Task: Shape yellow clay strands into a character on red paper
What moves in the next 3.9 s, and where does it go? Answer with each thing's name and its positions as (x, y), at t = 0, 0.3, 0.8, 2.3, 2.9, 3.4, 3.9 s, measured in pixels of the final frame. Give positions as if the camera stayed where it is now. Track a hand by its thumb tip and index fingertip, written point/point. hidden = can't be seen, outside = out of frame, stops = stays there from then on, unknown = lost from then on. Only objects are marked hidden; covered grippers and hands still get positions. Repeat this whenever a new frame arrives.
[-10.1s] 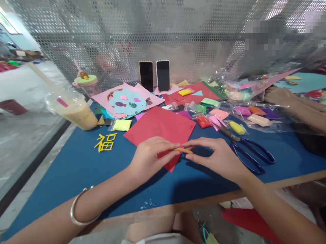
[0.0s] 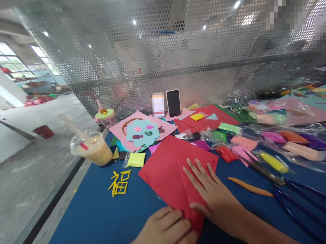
short orange clay strand: hidden hidden (233, 226) (233, 226) (233, 226) (233, 226) (228, 210)
red square paper sheet: (177, 173) (177, 173) (177, 173) (172, 203) (172, 199) stops
right hand: (188, 208)/(185, 173) (195, 229)/(187, 190) (247, 203)/(233, 178) (202, 218)/(194, 184) (201, 219)/(193, 184) (230, 205)/(216, 174) (230, 209)/(222, 205)

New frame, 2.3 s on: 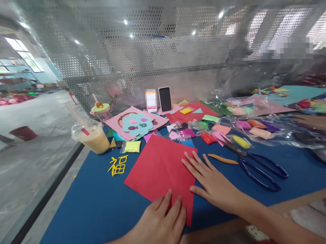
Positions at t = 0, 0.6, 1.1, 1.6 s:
short orange clay strand: (205, 176) (205, 176) (205, 176) (203, 168)
left hand: (182, 221)/(185, 206) (179, 217)/(184, 207) (181, 220)/(185, 207) (175, 177)/(178, 172)
right hand: (187, 184)/(181, 159) (186, 185)/(180, 159) (207, 169)/(198, 150) (206, 171)/(201, 171)

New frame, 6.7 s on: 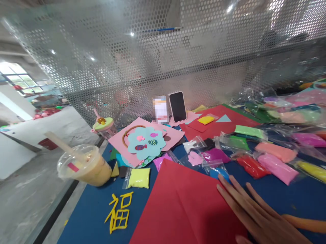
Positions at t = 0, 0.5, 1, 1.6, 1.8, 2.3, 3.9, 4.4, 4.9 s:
right hand: (237, 235)/(224, 196) (257, 198)/(239, 165) (268, 192)/(257, 188) (257, 193)/(255, 194) (254, 195)/(260, 198) (263, 194)/(253, 186) outside/(229, 171) unknown

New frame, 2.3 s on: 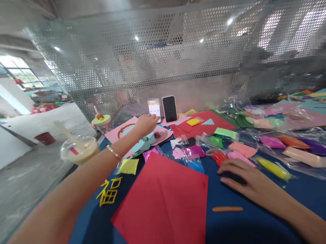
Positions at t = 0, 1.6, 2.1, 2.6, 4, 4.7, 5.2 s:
short orange clay strand: (228, 209) hidden hidden hidden hidden hidden (199, 159)
right hand: (223, 180)/(218, 175) (215, 193)/(190, 156) unknown

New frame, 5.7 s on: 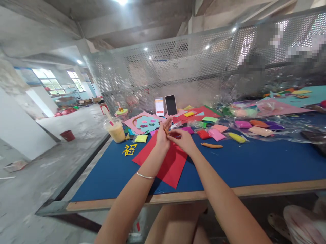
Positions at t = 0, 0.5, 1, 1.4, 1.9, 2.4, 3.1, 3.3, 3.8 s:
short orange clay strand: (166, 131) (196, 153) hidden hidden hidden (193, 156) (193, 152) (178, 150) (168, 148)
left hand: (161, 121)/(171, 116) (166, 137)/(171, 134) (178, 177)/(188, 175) (181, 191)/(191, 182) (181, 186)/(190, 182) (179, 190)/(190, 184) (173, 164)/(180, 161) (173, 157)/(173, 146) (168, 150)/(169, 149)
right hand: (167, 136)/(168, 134) (200, 153)/(199, 154) (183, 147)/(180, 135) (188, 164)/(182, 145) (190, 167)/(182, 148) (193, 152)/(187, 137) (198, 155)/(196, 156) (183, 152)/(184, 154) (172, 155)/(172, 150)

